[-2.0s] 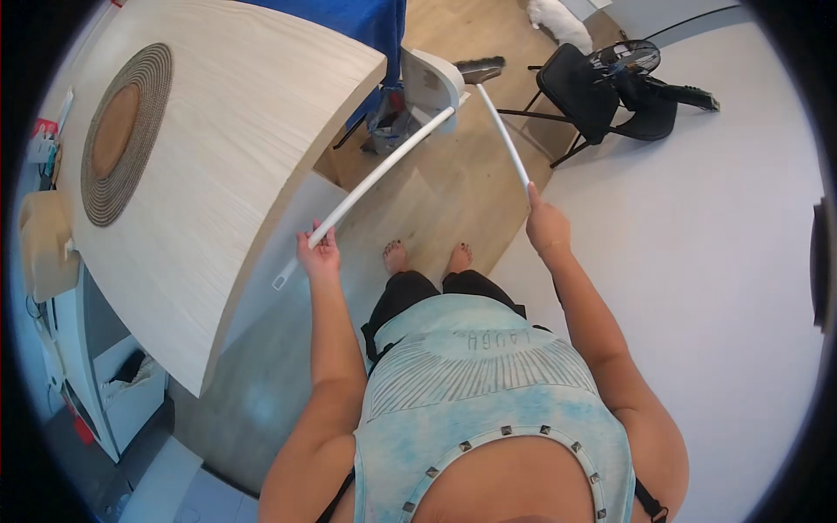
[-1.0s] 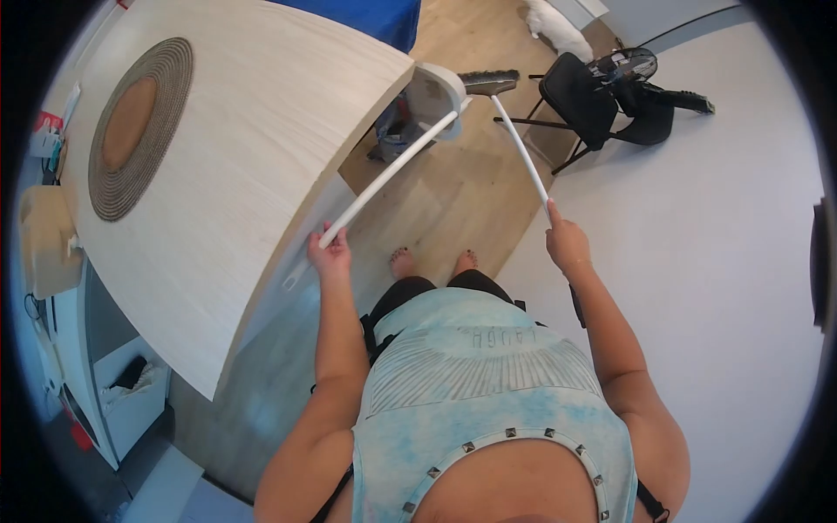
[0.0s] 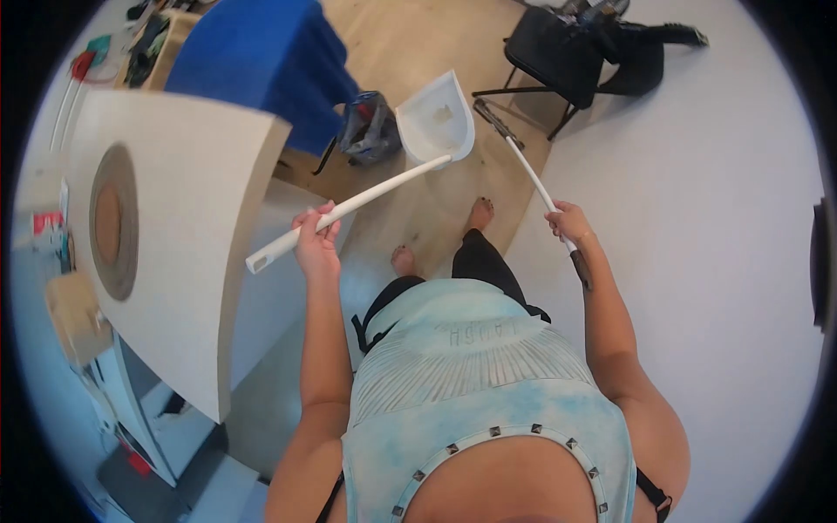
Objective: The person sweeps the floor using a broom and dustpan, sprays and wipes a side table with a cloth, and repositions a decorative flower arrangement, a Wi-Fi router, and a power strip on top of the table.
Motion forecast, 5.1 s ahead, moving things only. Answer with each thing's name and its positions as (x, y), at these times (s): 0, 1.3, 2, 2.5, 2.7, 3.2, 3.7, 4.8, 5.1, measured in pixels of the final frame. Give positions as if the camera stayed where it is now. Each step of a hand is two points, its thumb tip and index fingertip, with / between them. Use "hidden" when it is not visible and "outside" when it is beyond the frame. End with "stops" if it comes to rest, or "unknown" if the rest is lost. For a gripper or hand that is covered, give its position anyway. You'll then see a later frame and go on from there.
white-handled broom with dark bristles: (530, 170) (586, 120) (520, 88) (520, 88) (520, 88) (520, 88) hidden hidden hidden
white long-handled dustpan: (435, 124) (479, 135) (471, 135) stops
gray-blue plastic trash bag: (369, 128) (369, 128) (369, 128) (380, 131) (393, 99) (401, 30) outside (176, 28) (164, 67)
left hand: (312, 210)/(315, 211) (547, 119)/(537, 104) (352, 133)/(342, 135) (374, 130)/(370, 138) (388, 93)/(386, 101) (390, 19)/(391, 28) outside (169, 19)/(173, 18) (159, 55)/(163, 54)
right hand: (548, 212)/(545, 202) (625, 118)/(623, 120) (538, 203)/(535, 200) (452, 131)/(452, 134) (437, 72)/(435, 75) unknown

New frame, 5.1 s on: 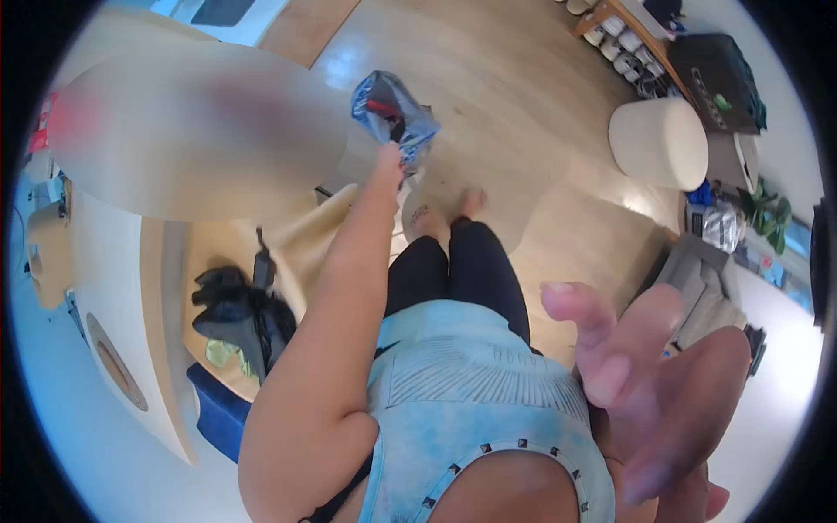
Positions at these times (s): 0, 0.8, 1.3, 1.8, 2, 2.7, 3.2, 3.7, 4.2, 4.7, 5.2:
gray-blue plastic trash bag: (394, 118) (324, 114) hidden hidden hidden hidden hidden hidden hidden hidden hidden
yellow cloth with dark trim: (425, 497) (425, 497) (425, 497) (425, 497) (425, 497) (425, 497) (425, 497) (425, 497) (425, 497) (423, 496) (458, 495)
left hand: (392, 136)/(395, 140) (347, 117)/(349, 122) (466, 129)/(465, 122) (555, 259)/(555, 251) (571, 303)/(571, 295) (583, 406)/(585, 401) outside/(482, 519) (516, 490)/(518, 487) (481, 509)/(483, 504) (466, 499)/(466, 496) (455, 494)/(454, 490)
right hand: (718, 475)/(624, 477) outside unknown

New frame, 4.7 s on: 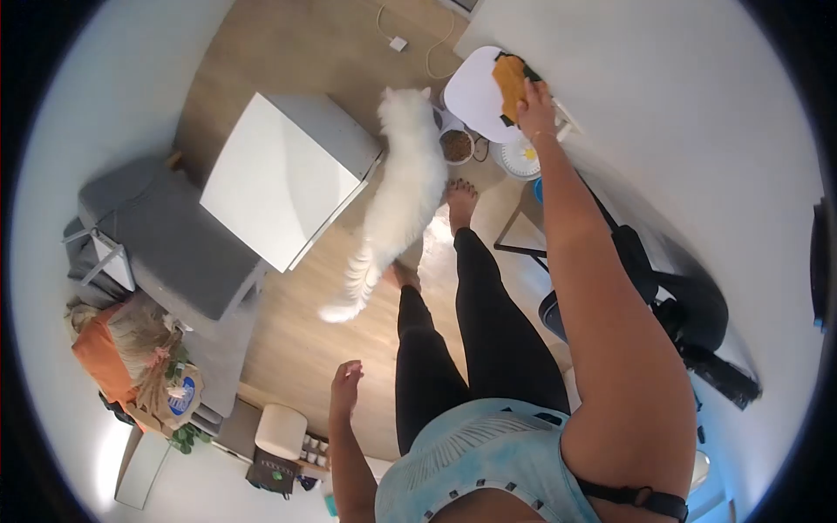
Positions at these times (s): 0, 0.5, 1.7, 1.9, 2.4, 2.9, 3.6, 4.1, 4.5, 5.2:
white-handled broom with dark bristles: hidden hidden hidden hidden hidden hidden hidden (642, 366) (642, 366) (651, 315)
yellow cloth with dark trim: (513, 86) (371, 180) (312, 158) (333, 151) (280, 182) (257, 216) stops
small white side table with drawers: (290, 177) (290, 177) (291, 180) (289, 183) (257, 218) (274, 213) stops
left hand: (357, 364)/(358, 360) (388, 340)/(391, 336) (312, 299)/(307, 291) (282, 271)/(283, 262) (267, 276)/(270, 269) (320, 281)/(319, 276) (422, 330)/(419, 325) (542, 397)/(536, 392) (584, 407)/(579, 401) (607, 401)/(605, 397)
right hand: (518, 98)/(526, 76) (378, 175)/(369, 163) (308, 175)/(307, 151) (308, 153)/(324, 133) (265, 176)/(265, 160) (330, 291)/(327, 287) (534, 390)/(537, 380) (569, 417)/(568, 414) (568, 417)/(565, 414) (674, 310)/(675, 302)

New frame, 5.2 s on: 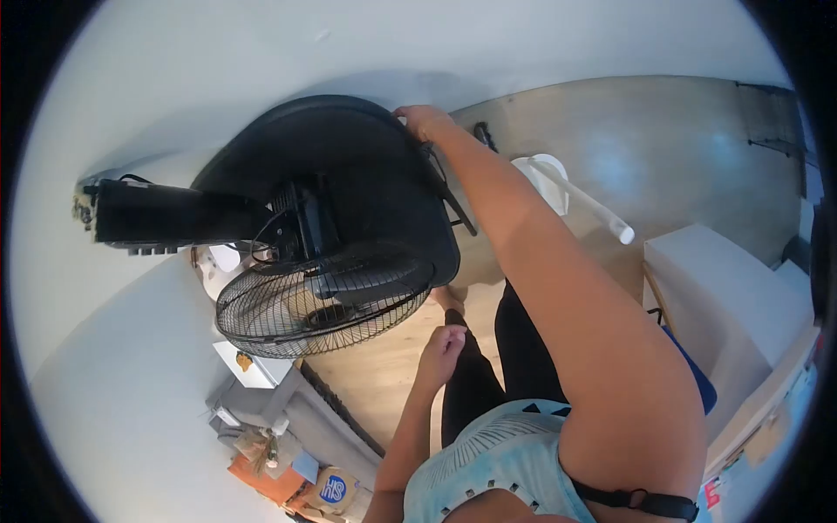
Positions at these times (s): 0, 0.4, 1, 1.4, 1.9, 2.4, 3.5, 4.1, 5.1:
white-handled broom with dark bristles: (483, 133) (501, 147) (578, 278) (609, 313) (614, 366) (569, 405) (380, 456) (290, 414) (181, 328)
white long-handled dustpan: (547, 184) (547, 184) (547, 184) (537, 183) (539, 195) (537, 257) (314, 344) (226, 346) (188, 341)
left hand: (461, 332)/(461, 327) (489, 335)/(494, 318) (631, 256)/(663, 235) (597, 240)/(596, 238) (501, 330)/(499, 316) (434, 438)/(430, 438) (333, 469)/(334, 470) (273, 477)/(273, 474) (179, 399)/(181, 396)
right hand: (402, 121)/(397, 114) (479, 121)/(477, 116) (604, 331)/(596, 298) (617, 367)/(618, 342) (595, 418)/(601, 405) (552, 446)/(559, 433) (385, 479)/(390, 482) (303, 455)/(301, 437) (173, 353)/(175, 337)

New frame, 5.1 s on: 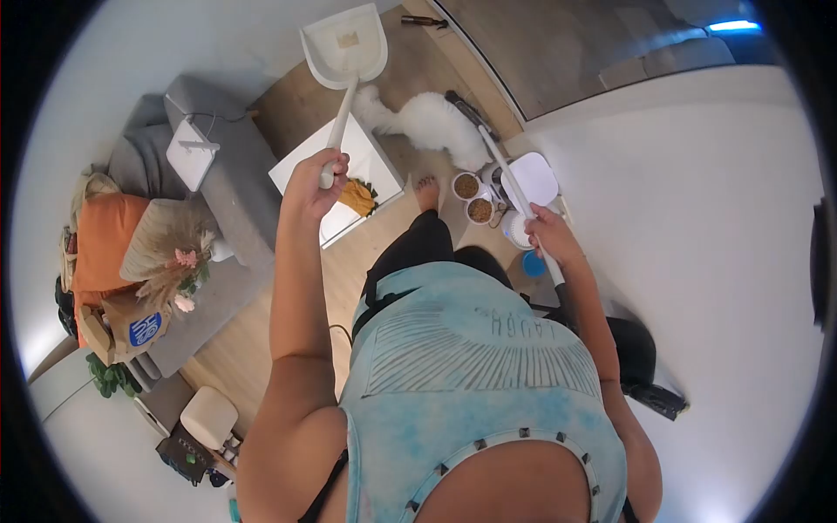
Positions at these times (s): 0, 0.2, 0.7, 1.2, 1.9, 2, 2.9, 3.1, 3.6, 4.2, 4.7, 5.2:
white-handled broom with dark bristles: (509, 177) (513, 120) outside outside (442, 2) (443, 8) (405, 3) (393, 14) (360, 13) (332, 46) (302, 61) (264, 52)
white long-handled dustpan: (345, 50) (345, 54) (350, 61) (357, 78) (357, 93) (357, 93) (357, 93) (355, 90) (354, 99) (343, 113) stops
brown spray bottle with black trigger: (422, 21) (422, 21) (422, 21) (422, 21) (422, 21) (418, 20) (324, 71) (322, 59) (330, 64) (323, 76) stops
left hand: (337, 147)/(339, 145) (335, 108)/(335, 109) (323, 53)/(323, 60) (295, 36)/(302, 42) (424, 23)/(426, 18) (429, 21)/(429, 15) (339, 54)/(314, 60) (328, 41)/(318, 44) (325, 49)/(318, 55) (318, 76)/(302, 78) (319, 76)/(301, 80) (318, 68)/(309, 76)
right hand: (529, 223)/(528, 202) (536, 172)/(537, 151) (496, 23)/(486, 6) outside (467, 3)/(468, 2) (469, 7)/(469, 6) (434, 6)/(432, 1) (415, 17)/(416, 13) (377, 11)/(379, 12) (348, 45)/(351, 44) (317, 60)/(322, 58) (283, 25)/(273, 34)

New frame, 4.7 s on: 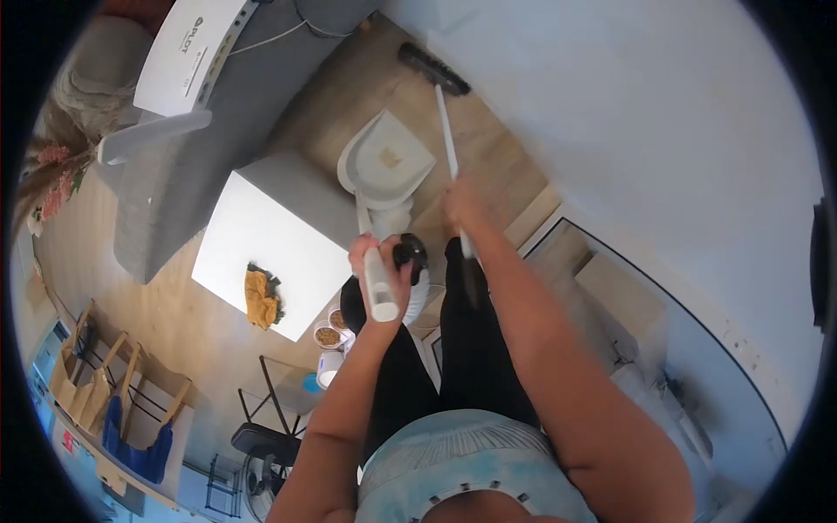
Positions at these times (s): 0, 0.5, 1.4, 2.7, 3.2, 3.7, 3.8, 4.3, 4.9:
white-handled broom with dark bristles: (450, 146) (472, 77) (474, 74) (476, 98) (486, 175) (395, 118) (443, 158) (400, 128) (409, 98)
white long-handled dustpan: (385, 161) (385, 169) (388, 170) (390, 172) (401, 187) (404, 199) (403, 199) (404, 206) (405, 199)
brown spray bottle with black trigger: (409, 256) (414, 271) (429, 257) (441, 289) (421, 304) (430, 326) (432, 326) (456, 337) (469, 332)
left hand: (407, 260)/(394, 237) (420, 263)/(404, 254) (429, 246)/(416, 249) (440, 274)/(428, 272) (425, 288)/(403, 296) (435, 303)/(409, 323) (439, 306)/(418, 317) (459, 321)/(437, 327) (471, 318)/(456, 318)
right hand: (451, 183)/(457, 180) (528, 114)/(510, 90) (518, 97)/(515, 92) (531, 138)/(524, 125) (548, 203)/(535, 183) (433, 130)/(437, 120) (503, 175)/(491, 158) (461, 138)/(440, 121) (452, 108)/(448, 101)

